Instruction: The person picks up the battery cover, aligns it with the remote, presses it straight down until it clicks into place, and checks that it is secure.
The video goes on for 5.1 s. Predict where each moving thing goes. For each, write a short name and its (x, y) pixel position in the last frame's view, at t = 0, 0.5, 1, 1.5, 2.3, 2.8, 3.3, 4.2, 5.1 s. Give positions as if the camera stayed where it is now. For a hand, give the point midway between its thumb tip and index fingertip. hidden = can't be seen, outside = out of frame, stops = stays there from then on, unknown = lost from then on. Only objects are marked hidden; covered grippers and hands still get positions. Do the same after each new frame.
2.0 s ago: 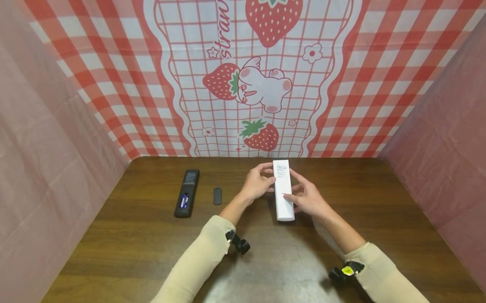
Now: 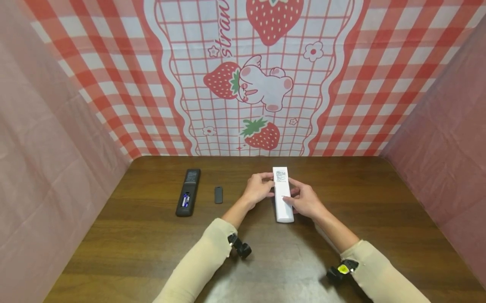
left hand: (279, 179) (279, 181) (279, 182) (279, 183) (277, 182) (273, 179) (270, 175) (263, 173) (258, 169)

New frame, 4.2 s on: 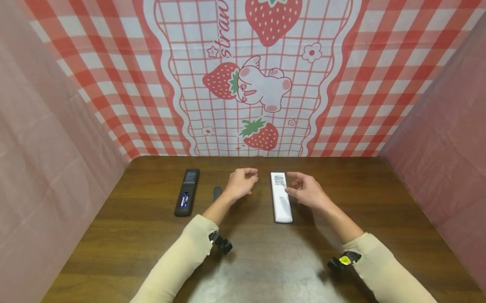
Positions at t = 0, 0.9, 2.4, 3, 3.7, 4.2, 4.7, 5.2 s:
left hand: (261, 173) (256, 170) (240, 167) (232, 166) (225, 165) (220, 166) (213, 165) (209, 165)
right hand: (290, 182) (285, 180) (275, 181) (270, 182) (263, 184) (258, 184) (251, 185) (247, 186)

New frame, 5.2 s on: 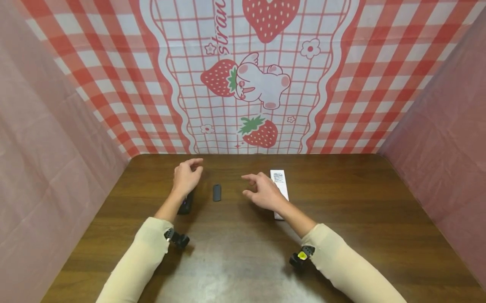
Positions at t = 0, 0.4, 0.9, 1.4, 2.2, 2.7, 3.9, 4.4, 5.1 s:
black remote control: (186, 204) (186, 204) (186, 204) (186, 204) (186, 204) (186, 204) (186, 204) (186, 204) (187, 191)
left hand: (208, 164) (204, 162) (199, 161) (198, 161) (195, 162) (194, 164) (194, 168) (195, 171) (194, 172)
right hand: (246, 184) (244, 185) (240, 185) (235, 183) (230, 181) (229, 179) (221, 185) (220, 187) (219, 188)

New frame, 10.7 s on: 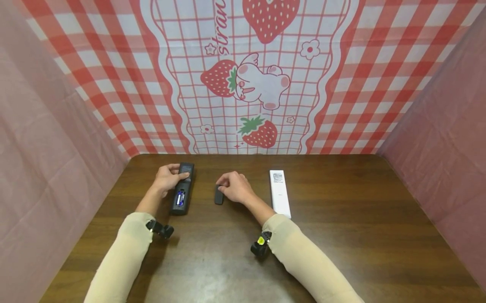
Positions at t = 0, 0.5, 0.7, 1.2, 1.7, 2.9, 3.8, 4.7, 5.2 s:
black remote control: (182, 189) (183, 188) (184, 187) (185, 186) (186, 184) (189, 180) (193, 179) (201, 177) (207, 177)
black battery cover: (219, 195) (219, 196) (219, 196) (220, 196) (219, 195) (222, 189) (227, 188) (237, 186) (244, 185)
left hand: (190, 169) (191, 168) (191, 167) (192, 166) (193, 163) (196, 158) (199, 158) (206, 156) (211, 156)
right hand: (223, 186) (223, 187) (223, 187) (223, 187) (222, 185) (227, 181) (232, 180) (242, 180) (249, 178)

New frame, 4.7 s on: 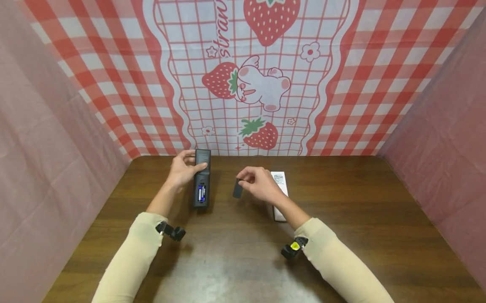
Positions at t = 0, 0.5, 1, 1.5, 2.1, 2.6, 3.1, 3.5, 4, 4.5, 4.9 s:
black remote control: (202, 178) (208, 178) (214, 177) (219, 178) (224, 178) (229, 178) (233, 178) (239, 179) (244, 178) stops
black battery cover: (238, 188) (245, 187) (251, 185) (258, 184) (268, 183) (274, 182) (279, 183) (283, 183) (287, 183) stops
left hand: (207, 158) (212, 157) (219, 157) (224, 157) (229, 157) (233, 158) (238, 157) (243, 158) stops
right hand: (243, 181) (250, 179) (256, 179) (264, 177) (274, 175) (279, 174) (285, 176) (289, 176) (293, 175) stops

